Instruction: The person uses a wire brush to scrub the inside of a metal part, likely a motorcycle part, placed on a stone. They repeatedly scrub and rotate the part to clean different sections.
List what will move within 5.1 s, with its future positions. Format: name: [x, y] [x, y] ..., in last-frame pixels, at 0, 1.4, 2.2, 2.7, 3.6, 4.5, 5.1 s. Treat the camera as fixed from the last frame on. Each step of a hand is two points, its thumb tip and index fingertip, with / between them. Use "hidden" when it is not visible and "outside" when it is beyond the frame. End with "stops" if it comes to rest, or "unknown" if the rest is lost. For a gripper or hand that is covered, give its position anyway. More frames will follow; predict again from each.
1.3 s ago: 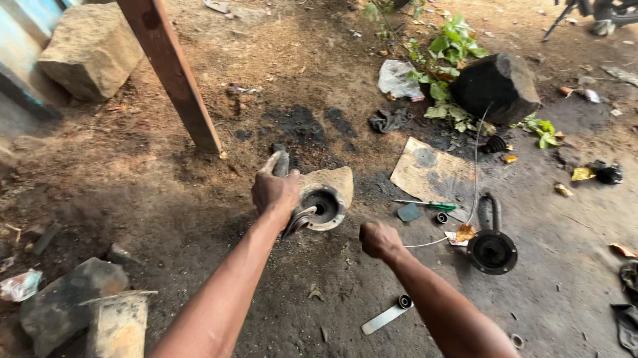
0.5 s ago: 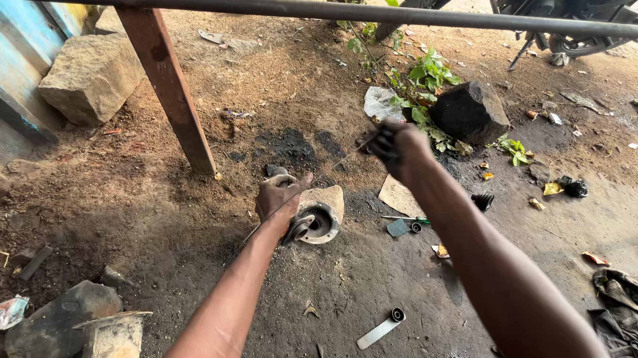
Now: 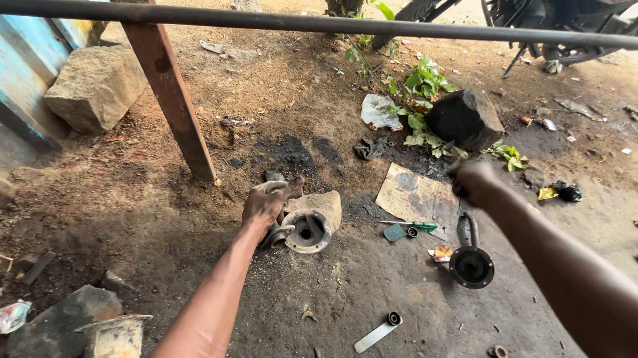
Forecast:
curved metal exhaust pipe with flange: [291, 229] [279, 245] [290, 230] [274, 275] [268, 273] [256, 303] [256, 302]
long thin cleaning wire: hidden [287, 303] [310, 256] [329, 218] hidden [359, 217] [352, 235]
left hand: [292, 199]/[279, 194] [272, 220]/[275, 201] [278, 210]/[275, 189] [265, 226]/[269, 231] [240, 246]/[233, 245] [273, 297]/[266, 263] [268, 276]/[251, 263]
right hand: [453, 164]/[449, 172] [279, 205]/[290, 200] [308, 178]/[312, 176] [326, 239]/[344, 226] [320, 229]/[313, 226] [271, 263]/[269, 258] [272, 259]/[279, 264]

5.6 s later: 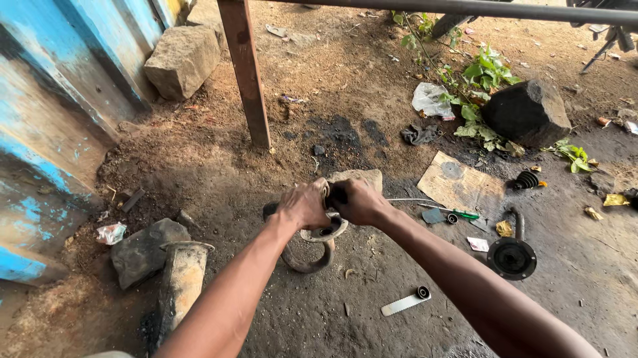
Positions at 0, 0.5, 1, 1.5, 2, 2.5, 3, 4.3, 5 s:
long thin cleaning wire: [404, 200] [402, 187] [394, 185] [385, 183] [401, 178] [406, 200] [405, 207] [419, 179] [398, 197]
left hand: [332, 220]/[314, 204] [325, 212]/[312, 202] [320, 206]/[313, 199] [331, 217]/[315, 198] [328, 212]/[313, 209] [327, 212]/[314, 209] [328, 211]/[313, 210] [335, 209]/[315, 200] [330, 214]/[314, 195]
right hand: [334, 198]/[333, 200] [338, 192]/[331, 189] [333, 193]/[341, 173] [334, 198]/[333, 194] [335, 191]/[336, 189] [331, 201]/[329, 199] [331, 202]/[330, 200] [330, 206]/[327, 194] [334, 196]/[335, 198]

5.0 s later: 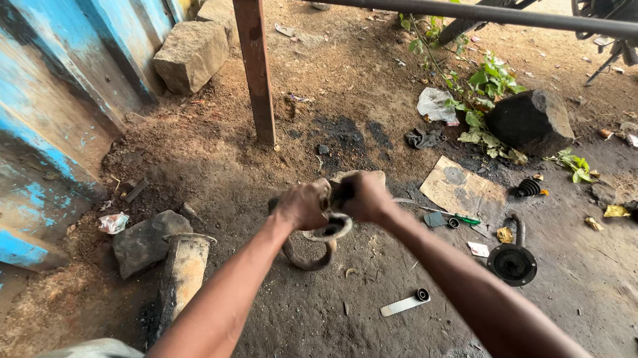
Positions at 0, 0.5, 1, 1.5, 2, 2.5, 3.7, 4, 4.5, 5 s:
long thin cleaning wire: [406, 201] [402, 198] [348, 201] [335, 189] [356, 185] [365, 180] [353, 197] [362, 191] [371, 190] [401, 227]
left hand: [337, 215]/[322, 195] [348, 211]/[333, 201] [325, 200]/[320, 176] [319, 204]/[305, 174] [325, 205]/[309, 178] [320, 210]/[312, 189] [338, 220]/[319, 178] [331, 215]/[320, 197] [334, 212]/[315, 188] [339, 217]/[323, 201]
right hand: [342, 197]/[343, 200] [341, 205]/[338, 192] [353, 212]/[352, 208] [353, 188]/[351, 187] [356, 184]/[352, 184] [362, 185]/[353, 184] [354, 193]/[348, 192] [355, 196]/[347, 192] [351, 192]/[346, 190] [345, 203]/[338, 201]

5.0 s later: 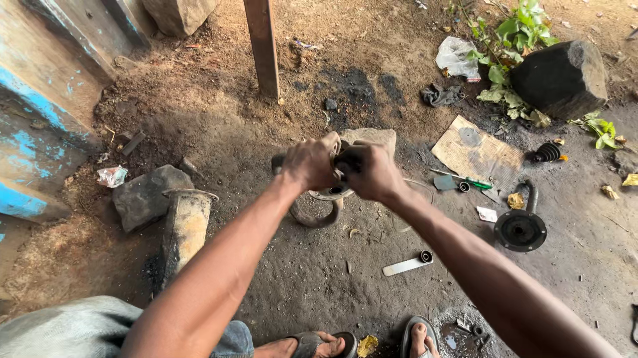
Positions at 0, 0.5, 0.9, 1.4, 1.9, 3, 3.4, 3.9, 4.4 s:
curved metal exhaust pipe with flange: [321, 194] [323, 188] [325, 189] [324, 188] [319, 185] [327, 184] [323, 177] [326, 180] [331, 183]
long thin cleaning wire: [415, 182] [373, 143] [419, 175] hidden hidden [352, 155] [370, 146] stops
left hand: [347, 170]/[331, 153] [341, 167]/[327, 138] [345, 166]/[330, 145] [336, 163]/[331, 133] [329, 161]/[320, 149] [346, 172]/[324, 149] [335, 162]/[316, 127] [341, 148]/[329, 121] [341, 149]/[345, 155]
right hand: [355, 155]/[347, 153] [365, 148]/[359, 146] [357, 153]/[358, 152] [366, 147]/[364, 146] [372, 141]/[371, 145] [360, 152]/[358, 154] [365, 154]/[364, 154] [376, 152]/[369, 148] [370, 152]/[372, 155]

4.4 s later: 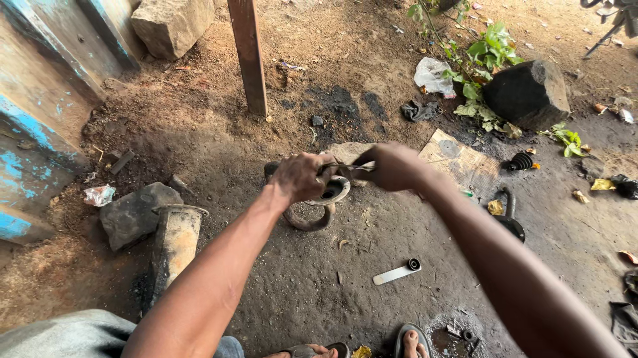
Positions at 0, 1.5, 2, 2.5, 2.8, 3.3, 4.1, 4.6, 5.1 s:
long thin cleaning wire: [355, 167] [366, 160] [358, 157] [369, 163] [359, 172] [356, 178] [350, 187] [351, 179] [352, 172]
left hand: [328, 167]/[331, 173] [337, 200]/[315, 148] [326, 198]/[325, 161] [332, 202]/[325, 165] [334, 202]/[324, 157] [329, 197]/[321, 160] [321, 187]/[309, 152] [327, 186]/[312, 161] [327, 185]/[318, 153]
right hand: [356, 170]/[358, 172] [372, 155]/[367, 151] [370, 159]/[365, 156] [360, 168]/[357, 164] [357, 172]/[353, 171] [353, 162]/[352, 164] [353, 196]/[332, 181] [354, 159]/[350, 159] [357, 161]/[351, 161]

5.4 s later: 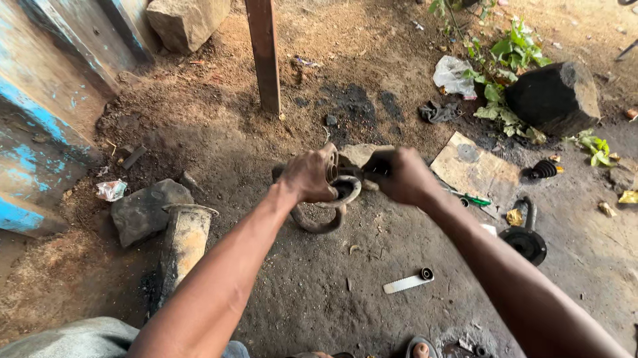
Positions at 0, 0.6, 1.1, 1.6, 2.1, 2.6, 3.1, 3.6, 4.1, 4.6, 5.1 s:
curved metal exhaust pipe with flange: [326, 203] [327, 200] [326, 201] [324, 193] [319, 191] [320, 192] [325, 198] [330, 203] [328, 203] [328, 206] [321, 197]
long thin cleaning wire: [367, 171] [369, 173] [371, 172] [357, 169] [364, 162] [368, 154] [375, 158] [367, 163] [359, 168] [367, 162] [374, 157]
left hand: [347, 194]/[330, 154] [348, 175]/[338, 147] [338, 180]/[343, 163] [328, 168]/[333, 154] [333, 157]/[323, 152] [331, 163]/[328, 156] [347, 189]/[336, 164] [339, 194]/[334, 151] [348, 196]/[329, 171] [350, 182]/[342, 166] [338, 171]/[331, 155]
right hand: [366, 176]/[363, 175] [378, 187]/[369, 179] [379, 183]/[370, 175] [398, 190]/[403, 140] [388, 174]/[381, 162] [392, 161]/[386, 155] [374, 161]/[367, 156] [373, 161]/[373, 160] [366, 179]/[362, 175] [346, 187]/[344, 177] [381, 177]/[373, 155]

